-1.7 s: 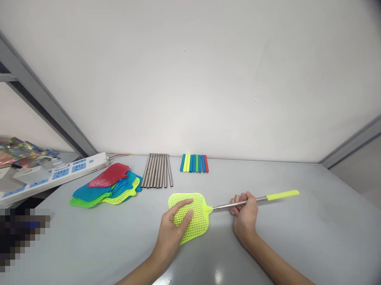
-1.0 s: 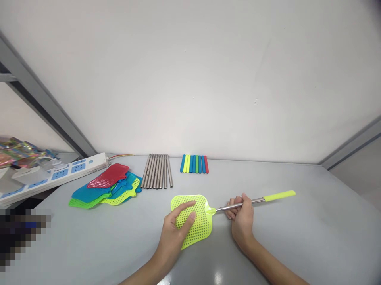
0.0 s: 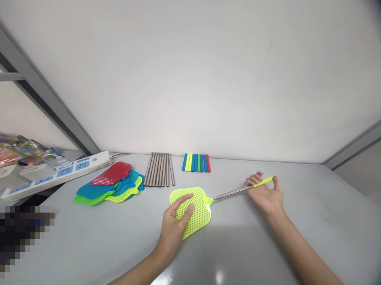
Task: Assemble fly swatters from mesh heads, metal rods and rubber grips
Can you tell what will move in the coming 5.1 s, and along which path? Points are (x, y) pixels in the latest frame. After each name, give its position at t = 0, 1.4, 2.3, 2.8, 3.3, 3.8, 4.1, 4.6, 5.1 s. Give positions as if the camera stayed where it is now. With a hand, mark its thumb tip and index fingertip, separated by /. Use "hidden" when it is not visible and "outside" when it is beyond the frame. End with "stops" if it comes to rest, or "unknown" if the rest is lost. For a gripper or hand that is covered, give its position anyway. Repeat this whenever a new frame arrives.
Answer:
neon yellow fly swatter: (214, 199) (214, 204) (215, 206) (215, 207) (215, 208) (216, 208) (215, 207) (214, 202) (215, 205)
left hand: (193, 205)/(193, 195) (195, 207)/(195, 200) (196, 209)/(196, 201) (196, 210)/(197, 203) (197, 211)/(198, 204) (198, 212)/(198, 204) (197, 210)/(198, 202) stops
right hand: (274, 175)/(265, 176) (276, 187)/(266, 197) (272, 191)/(259, 200) (270, 192)/(257, 203) (269, 194)/(254, 205) (271, 194)/(255, 205) (269, 192)/(255, 203) (260, 185)/(258, 192) (262, 190)/(264, 196)

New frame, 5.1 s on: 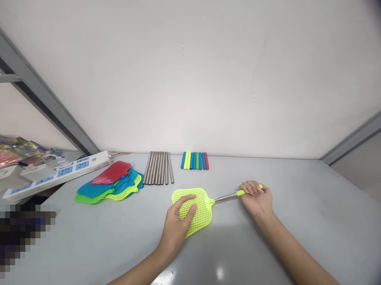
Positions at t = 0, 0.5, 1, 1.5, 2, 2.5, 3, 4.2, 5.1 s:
neon yellow fly swatter: (213, 201) (213, 203) (213, 202) (213, 201) (211, 200) (210, 199) (210, 199) (211, 198) (208, 195)
left hand: (196, 205)/(196, 198) (197, 205)/(197, 199) (196, 204)/(196, 198) (195, 202)/(196, 197) (194, 200)/(194, 195) (192, 199)/(190, 189) (192, 198)/(179, 185) (191, 197)/(176, 184) (187, 191)/(179, 178)
right hand: (259, 186)/(261, 191) (260, 187)/(260, 194) (259, 188)/(259, 195) (257, 188)/(258, 193) (255, 187)/(256, 191) (254, 185)/(255, 191) stops

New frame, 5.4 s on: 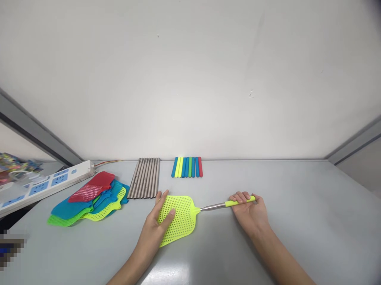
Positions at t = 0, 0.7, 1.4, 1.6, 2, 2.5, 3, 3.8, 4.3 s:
neon yellow fly swatter: (200, 210) (200, 210) (197, 216) (193, 216) (193, 215) (194, 215) (192, 215) (249, 187) (243, 178)
left hand: (175, 207)/(169, 191) (173, 208)/(169, 193) (172, 212)/(168, 196) (171, 212)/(168, 196) (171, 212)/(170, 197) (169, 212)/(169, 198) (166, 212)/(162, 195) (115, 192)/(108, 185) (114, 190)/(106, 182)
right hand: (250, 194)/(251, 201) (250, 194)/(251, 200) (248, 196)/(251, 201) (248, 195)/(249, 200) (246, 193)/(245, 195) (248, 187)/(237, 189) (220, 199)/(215, 199) (264, 180)/(263, 178) (263, 182)/(263, 180)

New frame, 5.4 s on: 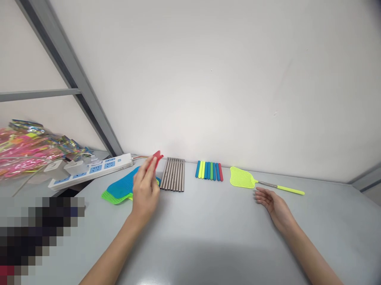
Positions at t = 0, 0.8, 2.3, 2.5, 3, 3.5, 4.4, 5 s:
red mesh swatter head: (151, 164) (226, 219) (231, 210) (234, 207) (245, 198) (246, 197) (245, 202) (238, 227)
metal rod: (183, 175) (183, 175) (191, 183) (194, 196) (215, 219) (219, 228) (237, 236) (239, 236)
left hand: (152, 177)/(158, 158) (200, 210)/(209, 195) (206, 219)/(200, 200) (215, 240)/(212, 214) (218, 245)/(227, 223) (211, 225)/(218, 208) (223, 255)/(237, 243) (223, 226)/(228, 248)
right hand: (264, 191)/(258, 189) (231, 204)/(221, 203) (237, 200)/(228, 200) (240, 198)/(232, 197) (250, 192)/(244, 189) (252, 192)/(246, 189) (250, 194)/(241, 191) (242, 203)/(229, 201)

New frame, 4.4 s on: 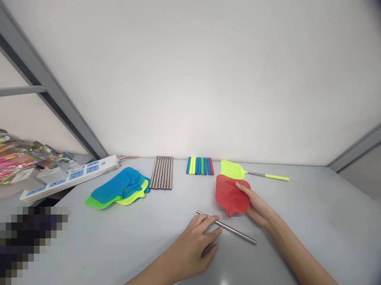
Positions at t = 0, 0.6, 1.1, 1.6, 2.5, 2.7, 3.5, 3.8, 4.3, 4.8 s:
red mesh swatter head: (232, 194) (224, 219) (191, 193) (179, 191) (176, 189) (177, 188) (182, 189) (185, 189) stops
metal rod: (226, 227) (227, 227) (230, 228) (228, 222) (229, 208) (229, 209) (229, 197) (232, 193) stops
left hand: (213, 247)/(227, 234) (212, 220)/(217, 239) (194, 203)/(199, 218) (184, 197)/(190, 206) (184, 196)/(191, 203) (184, 196)/(191, 203) (191, 197)/(198, 197) (193, 199)/(199, 196) (194, 199)/(197, 194) (194, 199)/(197, 192)
right hand: (238, 185)/(230, 184) (230, 195)/(218, 195) (228, 199)/(212, 205) (228, 205)/(217, 213) (224, 203)/(224, 209) (225, 200)/(226, 212) (226, 195)/(229, 197) (227, 195)/(227, 193) (229, 194)/(225, 190) (227, 200)/(221, 195)

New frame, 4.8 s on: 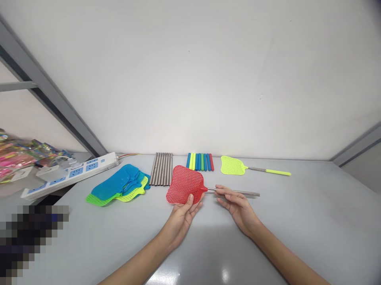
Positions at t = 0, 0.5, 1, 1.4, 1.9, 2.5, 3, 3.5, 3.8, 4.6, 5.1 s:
left hand: (194, 196)/(197, 189) (193, 195)/(196, 187) (193, 196)/(196, 188) (194, 196)/(197, 190) (194, 195)/(198, 188) (193, 197)/(199, 192) (194, 196)/(197, 193) (195, 197)/(199, 194) (195, 197)/(200, 196) (193, 196)/(200, 192) (195, 198)/(204, 196)

